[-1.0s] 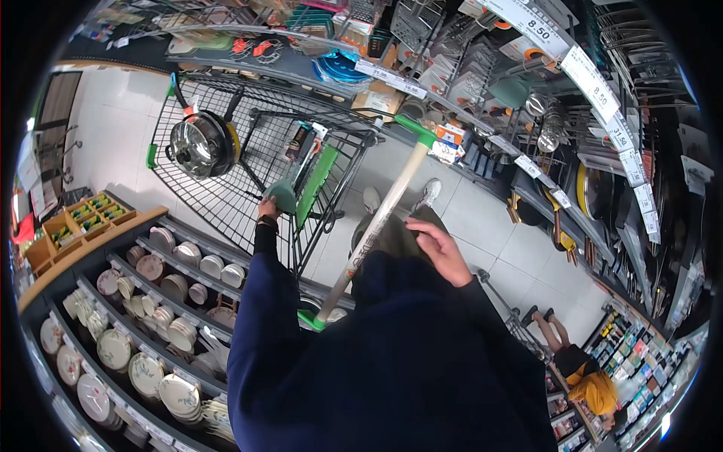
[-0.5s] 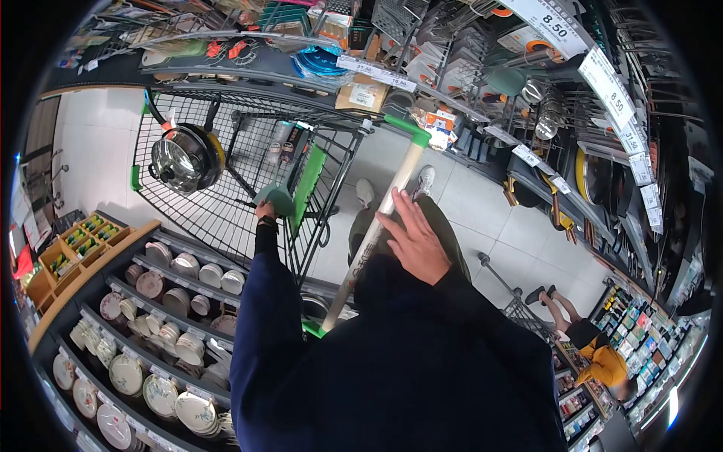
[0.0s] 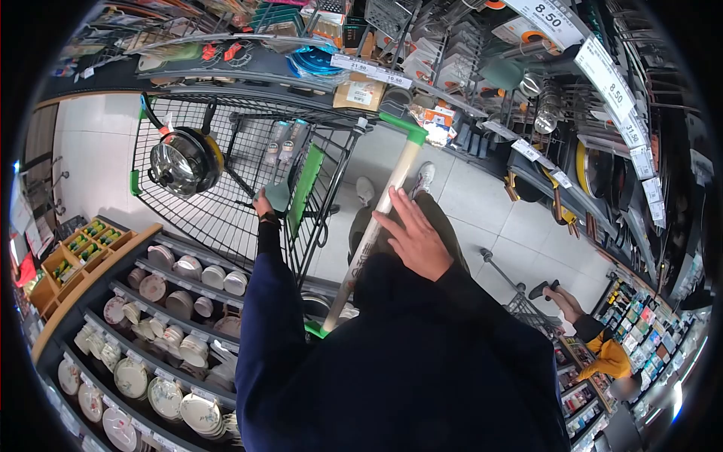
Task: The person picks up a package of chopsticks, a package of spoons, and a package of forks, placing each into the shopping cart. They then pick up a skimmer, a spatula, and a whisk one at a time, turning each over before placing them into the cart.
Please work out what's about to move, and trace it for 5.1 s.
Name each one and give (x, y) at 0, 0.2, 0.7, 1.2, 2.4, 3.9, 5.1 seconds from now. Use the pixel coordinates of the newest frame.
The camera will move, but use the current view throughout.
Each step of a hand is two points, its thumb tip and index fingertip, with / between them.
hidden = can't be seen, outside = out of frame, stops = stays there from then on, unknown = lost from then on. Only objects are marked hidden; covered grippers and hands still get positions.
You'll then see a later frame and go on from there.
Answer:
wire shopping cart with green trim: (255, 181) (253, 180) (242, 177) (226, 169) (193, 158) (195, 169) (195, 169)
metal whisk with white card: hidden hidden hidden hidden hidden (387, 140) (234, 153)
left hand: (263, 187)/(256, 192) (262, 181)/(253, 184) (302, 220)/(301, 205) (288, 221)/(280, 214) (280, 197)/(262, 187) (371, 245)/(358, 195) (223, 186)/(219, 185)
right hand: (394, 240)/(377, 213) (392, 243)/(377, 213) (394, 236)/(386, 195) (377, 214)/(354, 184) (501, 56)/(508, 50) (414, 140)/(375, 119) (405, 228)/(394, 223)

